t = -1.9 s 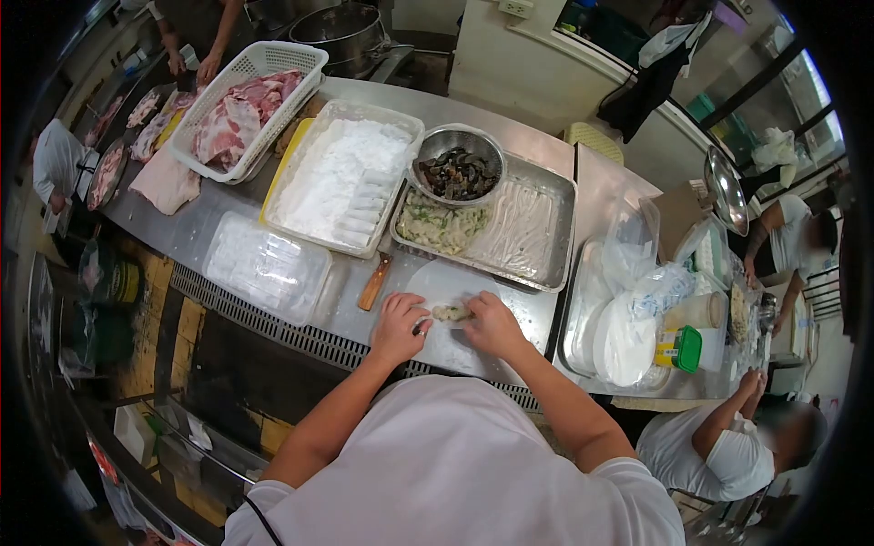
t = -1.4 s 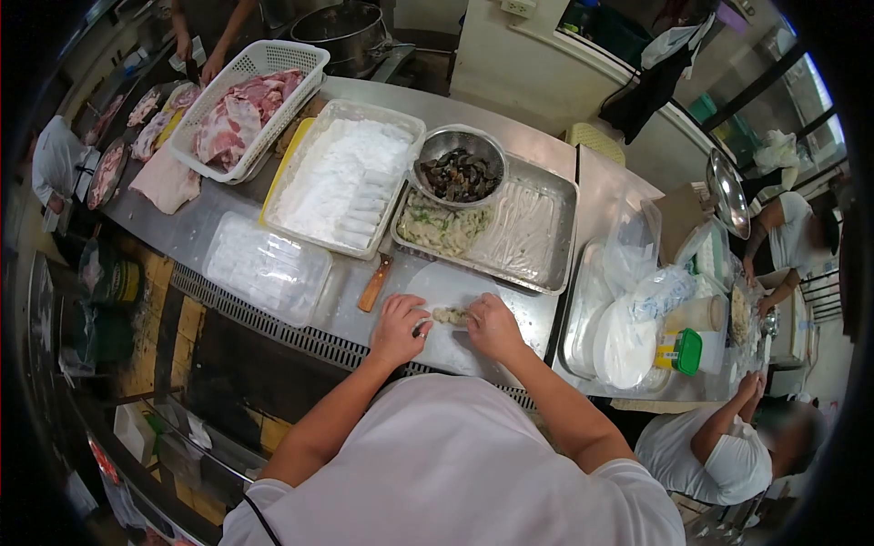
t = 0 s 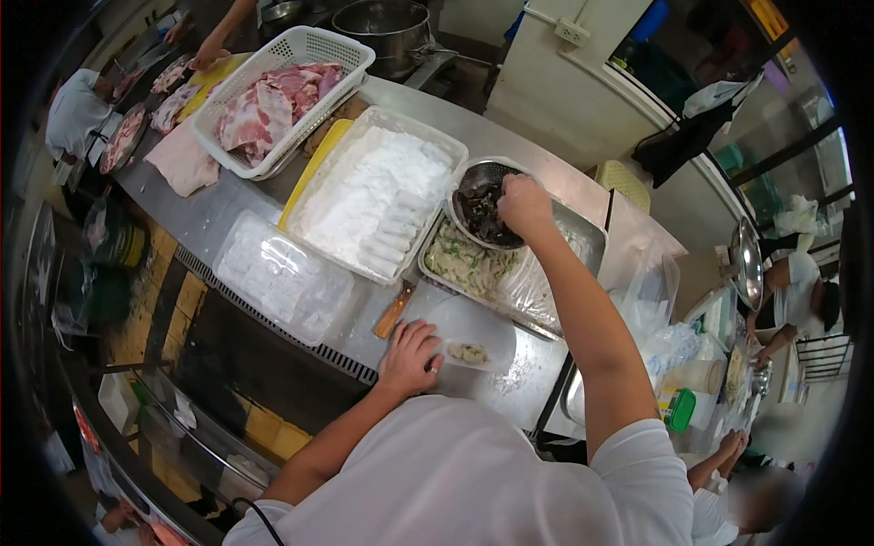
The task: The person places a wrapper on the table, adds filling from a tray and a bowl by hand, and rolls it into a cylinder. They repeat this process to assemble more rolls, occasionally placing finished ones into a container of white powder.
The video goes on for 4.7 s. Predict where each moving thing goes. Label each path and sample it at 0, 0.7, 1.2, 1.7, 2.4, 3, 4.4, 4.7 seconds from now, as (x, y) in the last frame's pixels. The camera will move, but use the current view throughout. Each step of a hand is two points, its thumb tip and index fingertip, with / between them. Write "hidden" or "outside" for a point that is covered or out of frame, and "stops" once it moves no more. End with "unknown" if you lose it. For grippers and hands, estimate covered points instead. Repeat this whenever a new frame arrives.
round white wrapper: (471, 339) (471, 339) (475, 342) (467, 349) (479, 359) (471, 369) (473, 386) (482, 375)
left hand: (438, 358)/(438, 341) (437, 358)/(438, 341) (438, 335)/(429, 327) (429, 368)/(419, 367) (458, 387)/(467, 375) (448, 396)/(469, 364) (458, 383)/(470, 375) (466, 374)/(477, 363)
right hand: (507, 194)/(508, 191) (470, 356)/(468, 351) (499, 357)/(508, 354) (482, 380)/(487, 377) (479, 382)/(483, 377) (471, 395)/(476, 376) (472, 392)/(477, 382) (481, 382)/(484, 374)

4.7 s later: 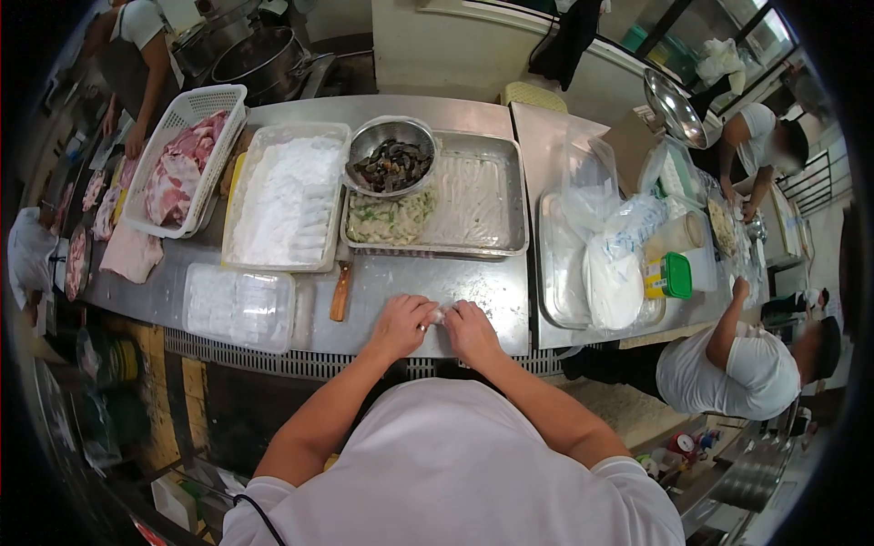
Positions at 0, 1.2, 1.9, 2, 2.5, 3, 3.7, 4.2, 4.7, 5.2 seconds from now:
round white wrapper: (438, 314) (437, 318) (440, 320) (439, 320) (434, 300) (404, 276) (309, 174) (296, 182) hidden hidden
left hand: (431, 323)/(435, 307) (432, 331)/(438, 312) (433, 331)/(439, 313) (433, 330)/(437, 311) (431, 310)/(433, 293) (393, 325)/(384, 305) (394, 324)/(382, 305) (395, 326)/(385, 305) (427, 328)/(426, 305) (446, 335)/(448, 308)
right hand: (447, 325)/(447, 316) (442, 286)/(426, 258) (470, 331)/(453, 308) (451, 337)/(442, 317) (445, 309)/(442, 292) (414, 288)/(406, 257) (318, 171)/(313, 164) (329, 191)/(321, 177) (518, 324)/(520, 314) (551, 313)/(556, 305)

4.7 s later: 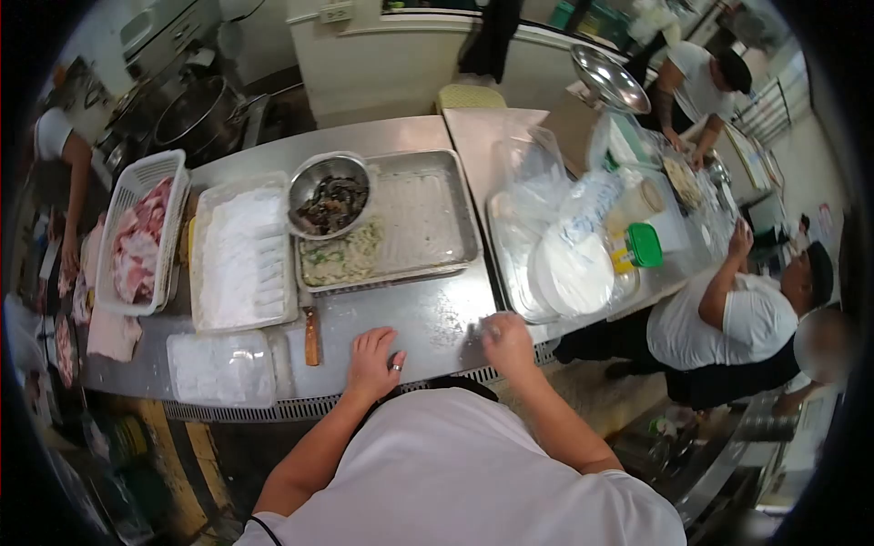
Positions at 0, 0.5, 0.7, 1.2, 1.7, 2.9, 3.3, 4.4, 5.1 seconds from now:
round white wrapper: hidden (536, 270) (456, 312) (399, 317) (393, 320) stops
left hand: (400, 355)/(393, 334) (420, 359)/(415, 332) (416, 363)/(420, 330) (378, 365)/(386, 348) (374, 355)/(366, 349) (386, 350)/(381, 337) stops
right hand: (488, 333)/(487, 323) (520, 315)/(523, 306) (439, 358)/(438, 349) (412, 371)/(401, 356) (427, 342)/(436, 338) (402, 196)/(393, 176) (387, 195)/(377, 190) (385, 256)/(387, 255) (398, 256)/(387, 255)

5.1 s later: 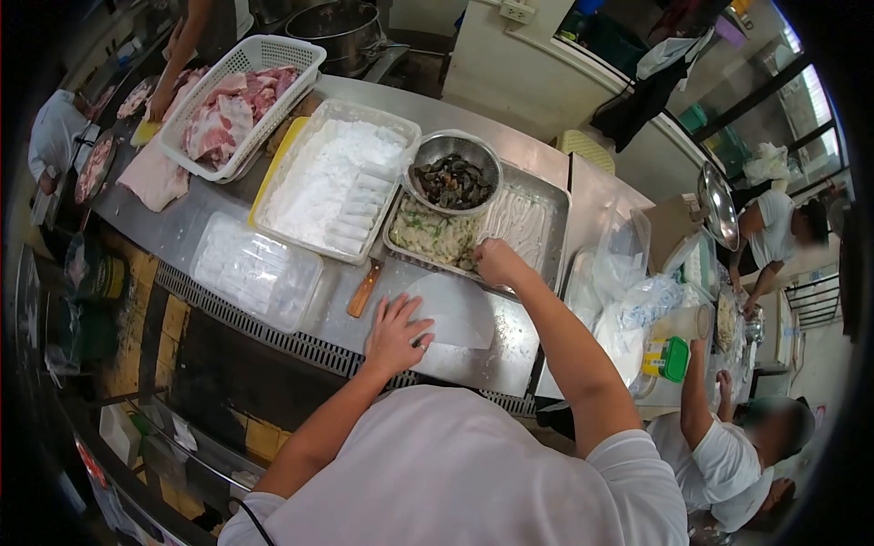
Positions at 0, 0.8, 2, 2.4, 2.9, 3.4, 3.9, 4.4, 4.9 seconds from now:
portion of pale green-flecked filling: hidden (474, 253) (475, 257) (439, 322) (440, 329) stops
right hand: (484, 260)/(473, 254) (476, 253)/(482, 255) (468, 259)/(469, 262) (440, 326)/(442, 327) (450, 336)/(450, 331) (460, 270)/(458, 264) (462, 331)/(458, 328) (460, 271)/(455, 260) (462, 273)/(462, 262)

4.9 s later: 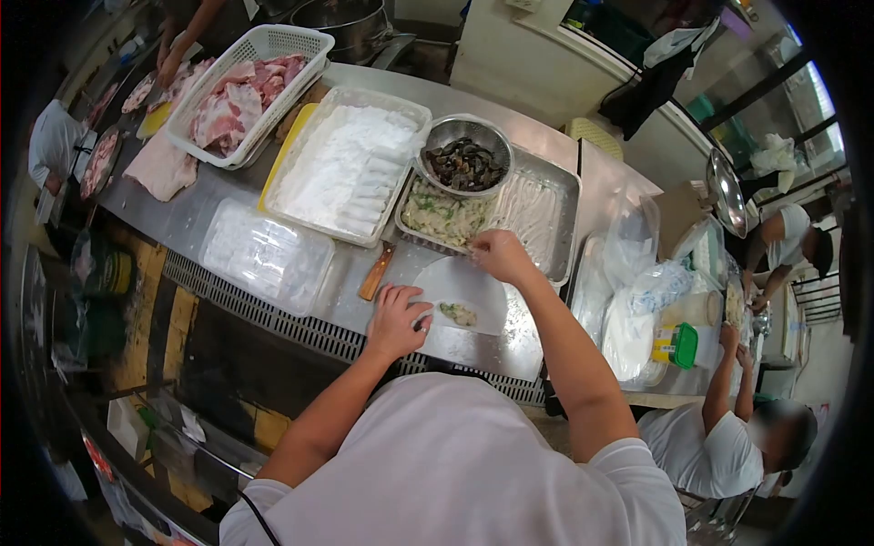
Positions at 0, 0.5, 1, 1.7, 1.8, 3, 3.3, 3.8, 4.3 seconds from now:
right hand: (474, 255)/(474, 245) (469, 293)/(468, 290) (455, 320)/(453, 303) (467, 314)/(466, 309) (462, 319)/(463, 315) (511, 249)/(506, 235) (493, 165)/(487, 153) (456, 171)/(464, 165) (463, 169)/(463, 167)

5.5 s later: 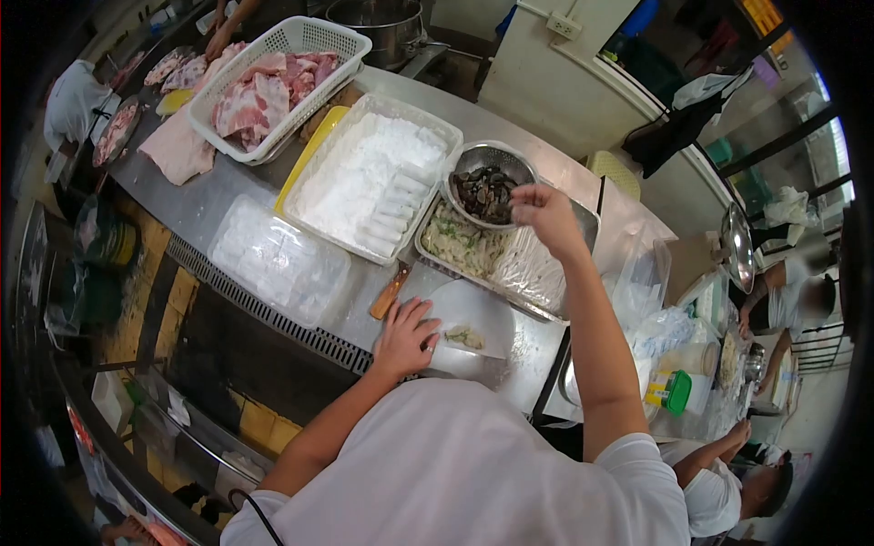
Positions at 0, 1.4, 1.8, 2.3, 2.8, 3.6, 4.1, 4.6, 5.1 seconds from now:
round white wrapper: (468, 321) (468, 321) (468, 321) (468, 320) (465, 322) (470, 326) (463, 334) (454, 358) (457, 348)
dark filling piece: (512, 202) (468, 337) (461, 334) (467, 339) (462, 346) hidden hidden hidden hidden
left hand: (434, 337)/(437, 323) (434, 338)/(437, 324) (434, 338)/(438, 323) (430, 320)/(425, 306) (433, 341)/(424, 338) (450, 366)/(461, 348) (439, 374)/(459, 336) (436, 385)/(451, 367) (450, 357)/(451, 353)
right hand: (513, 213)/(508, 199) (520, 222)/(524, 217) (468, 341)/(468, 337) (505, 336)/(514, 333) (484, 357)/(488, 362) (469, 356)/(472, 350) (464, 372)/(467, 348) (454, 390)/(457, 373) (462, 365)/(464, 360)

